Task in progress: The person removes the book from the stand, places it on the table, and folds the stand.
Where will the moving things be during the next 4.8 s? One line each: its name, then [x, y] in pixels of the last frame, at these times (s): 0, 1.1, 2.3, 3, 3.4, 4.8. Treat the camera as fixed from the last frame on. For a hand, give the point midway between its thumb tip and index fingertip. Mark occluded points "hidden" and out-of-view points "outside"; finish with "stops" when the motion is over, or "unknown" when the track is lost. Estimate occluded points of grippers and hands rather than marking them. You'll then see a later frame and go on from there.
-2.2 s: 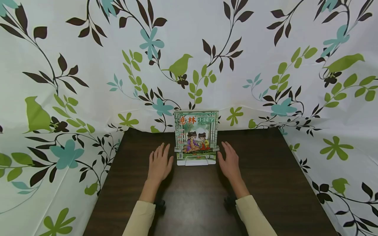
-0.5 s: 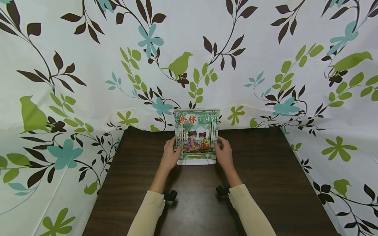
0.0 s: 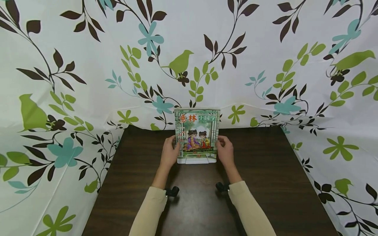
green illustrated book: [197, 133] [197, 133] [198, 130] [198, 126] [199, 124] [202, 118]
left hand: [175, 140] [174, 138] [174, 134] [174, 130] [175, 127] [176, 120]
right hand: [217, 139] [217, 139] [217, 135] [218, 132] [219, 130] [221, 124]

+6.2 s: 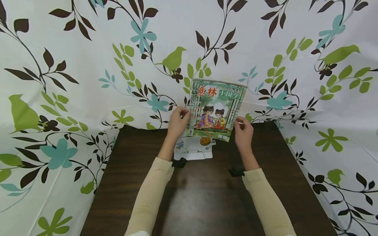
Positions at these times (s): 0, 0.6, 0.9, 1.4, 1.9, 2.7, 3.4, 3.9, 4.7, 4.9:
green illustrated book: [214, 111] [228, 112] [233, 114] [245, 119] [252, 124] [254, 138] [250, 146] [250, 150] [248, 154] [249, 154]
left hand: [188, 112] [200, 113] [205, 114] [218, 117] [227, 121] [234, 134] [231, 143] [233, 146] [234, 151] [233, 151]
right hand: [235, 120] [247, 122] [253, 125] [265, 130] [273, 137] [277, 150] [274, 155] [274, 157] [270, 159] [270, 159]

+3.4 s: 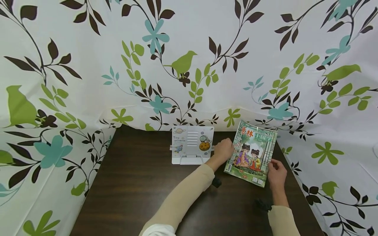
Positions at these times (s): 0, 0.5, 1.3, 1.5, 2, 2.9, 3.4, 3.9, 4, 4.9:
green illustrated book: [251, 154] [251, 158] [248, 161] stops
left hand: [231, 149] [233, 152] [234, 158] [233, 157] [232, 160] [231, 162] [232, 154] [225, 131] [220, 125] [190, 118]
right hand: [272, 163] [272, 166] [267, 167] [268, 167] [268, 168] [268, 169] [263, 157] [235, 150] [228, 151] [203, 161]

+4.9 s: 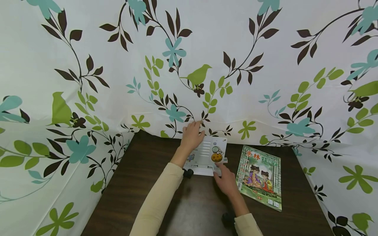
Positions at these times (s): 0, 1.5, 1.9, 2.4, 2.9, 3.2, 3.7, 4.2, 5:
white folding book stand: [205, 155] [205, 154] [205, 154] [201, 154] [199, 153] [198, 153] stops
left hand: [203, 127] [197, 136] [196, 136] [191, 137] [187, 137] [186, 138] [184, 139] [184, 140] [185, 145]
right hand: [214, 170] [211, 177] [211, 177] [210, 174] [208, 172] [208, 171] [208, 168] [208, 166] [207, 164]

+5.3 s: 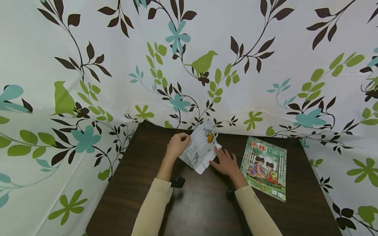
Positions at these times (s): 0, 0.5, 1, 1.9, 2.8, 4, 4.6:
left hand: [189, 138] [191, 142] [194, 144] [200, 149] [198, 153] stops

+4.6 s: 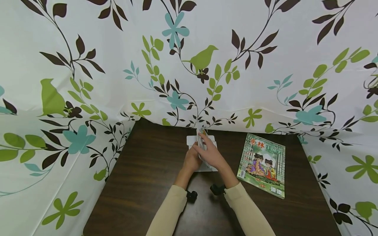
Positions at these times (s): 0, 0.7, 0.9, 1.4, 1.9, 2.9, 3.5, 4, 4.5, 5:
white folding book stand: [201, 150] [206, 150] [207, 150] stops
left hand: [199, 152] [202, 147] [202, 147] [203, 146] [206, 148] [206, 150] unknown
right hand: [195, 139] [208, 138] [210, 138] stops

